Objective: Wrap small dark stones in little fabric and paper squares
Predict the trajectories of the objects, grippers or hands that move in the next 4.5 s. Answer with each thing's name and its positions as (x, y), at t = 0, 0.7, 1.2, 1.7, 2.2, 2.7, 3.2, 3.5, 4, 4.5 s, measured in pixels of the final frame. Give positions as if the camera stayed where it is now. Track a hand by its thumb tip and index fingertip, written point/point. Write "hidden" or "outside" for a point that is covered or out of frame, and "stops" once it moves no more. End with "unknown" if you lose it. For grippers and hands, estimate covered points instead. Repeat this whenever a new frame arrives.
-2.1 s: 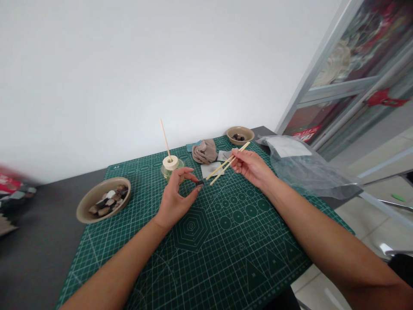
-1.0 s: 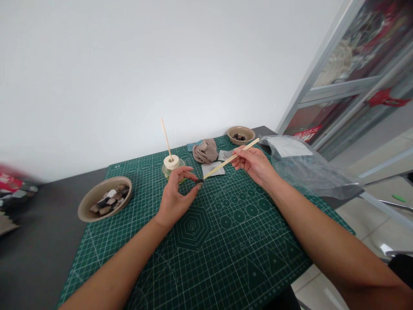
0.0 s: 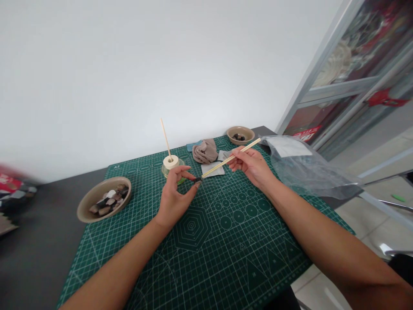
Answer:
small dark stone: (197, 179) (195, 178) (197, 179) (199, 183) stops
left hand: (197, 183)/(190, 168) (196, 182)/(187, 168) (197, 183)/(189, 168) (199, 185)/(194, 170) stops
right hand: (232, 151)/(231, 157) (229, 152)/(228, 157) (230, 153)/(230, 158) (228, 154)/(228, 159) (229, 154)/(230, 158) (229, 154)/(232, 160) (229, 155)/(229, 160) (226, 156)/(227, 162) (223, 159)/(226, 164) (226, 157)/(225, 163)

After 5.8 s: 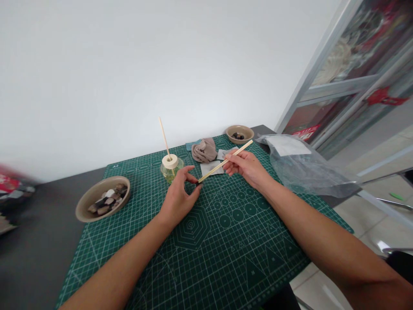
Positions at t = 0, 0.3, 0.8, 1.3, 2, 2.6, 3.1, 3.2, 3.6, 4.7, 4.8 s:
right hand: (224, 157)/(226, 160) (225, 156)/(226, 160) (223, 157)/(224, 161) (220, 161)/(222, 164) (225, 157)/(226, 160) (226, 154)/(227, 158) (224, 156)/(223, 160) (225, 154)/(226, 158) (222, 157)/(222, 160) (232, 152)/(231, 156) (231, 153)/(230, 156)

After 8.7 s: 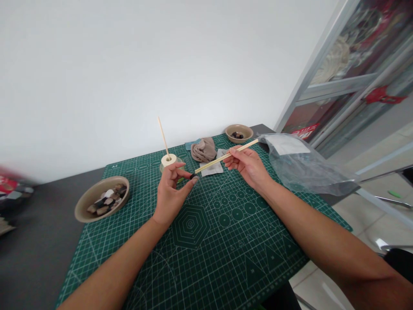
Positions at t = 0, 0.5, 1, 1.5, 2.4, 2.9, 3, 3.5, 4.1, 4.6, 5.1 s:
small dark stone: (194, 175) (195, 178) (192, 176) (192, 176) (237, 131) hidden hidden hidden hidden hidden hidden
pair of wooden sticks: (226, 156) (227, 157) (229, 154) (229, 155) (282, 128) (278, 131) (271, 132) (209, 125) (164, 139) (178, 144) (137, 139)
glass reed diffuser bottle: (169, 162) (169, 162) (169, 162) (169, 162) (169, 162) (169, 162) (169, 162) (167, 172) (167, 172) (168, 171) (134, 167)
left hand: (196, 179)/(185, 165) (195, 180)/(187, 166) (194, 179)/(186, 166) (194, 179)/(186, 166) (239, 127)/(236, 125) (228, 156)/(228, 158) (218, 164)/(217, 168) (174, 175)/(160, 161) (177, 178)/(163, 161) (130, 169)/(120, 147) (93, 193)/(99, 197)
right hand: (230, 150)/(227, 154) (229, 153)/(228, 156) (233, 148)/(231, 152) (232, 147)/(229, 155) (279, 128)/(275, 121) (276, 127)/(264, 127) (270, 130)/(259, 132) (206, 116)/(209, 125) (155, 140)/(166, 147) (170, 180)/(179, 158) (137, 176)/(145, 156)

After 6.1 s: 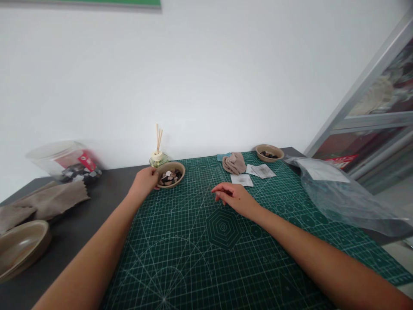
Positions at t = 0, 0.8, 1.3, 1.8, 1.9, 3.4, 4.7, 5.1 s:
tan bowl of mixed stones: (168, 175) (137, 180) stops
left hand: (158, 176)/(161, 179) (138, 171)/(140, 168) unknown

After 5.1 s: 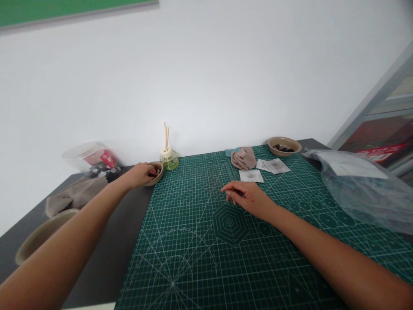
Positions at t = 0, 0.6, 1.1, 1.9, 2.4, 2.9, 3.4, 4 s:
small dark stone: hidden hidden (161, 168) (263, 153) (294, 144) (292, 144) (269, 148) (229, 186)
smudged gray paper square: (277, 166) (277, 166) (277, 166) (277, 166) (277, 166) (276, 164) (243, 184) (224, 189)
left hand: (155, 177)/(155, 180) (154, 170)/(152, 173) (163, 169)/(161, 167) (245, 168)/(249, 162) (271, 168)/(270, 164) (276, 159)/(273, 153) (233, 176)/(234, 171) (225, 192)/(227, 183)
right hand: (229, 192)/(222, 193) (229, 193)/(222, 194) (228, 193)/(222, 193) (264, 150)/(263, 153) (297, 144)/(301, 141) (295, 145)/(297, 142) (268, 151)/(266, 147) (232, 189)/(227, 187)

